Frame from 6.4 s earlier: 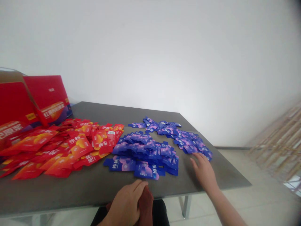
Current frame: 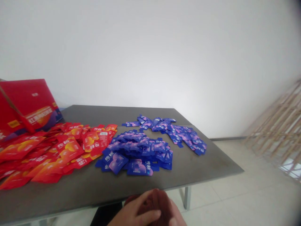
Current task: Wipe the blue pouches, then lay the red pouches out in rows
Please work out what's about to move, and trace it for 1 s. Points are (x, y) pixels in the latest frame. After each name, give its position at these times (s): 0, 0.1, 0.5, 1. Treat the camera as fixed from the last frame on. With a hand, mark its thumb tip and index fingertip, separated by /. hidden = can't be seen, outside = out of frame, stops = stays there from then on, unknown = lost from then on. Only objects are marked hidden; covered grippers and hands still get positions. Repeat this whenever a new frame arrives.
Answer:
brown cloth: (156, 206) (158, 202) (159, 195) (159, 196)
blue pouch: (199, 148) (199, 148) (195, 143) (195, 156)
left hand: (154, 218)/(161, 193) (151, 215)/(162, 194) (144, 209)/(163, 202) (142, 209)/(162, 200)

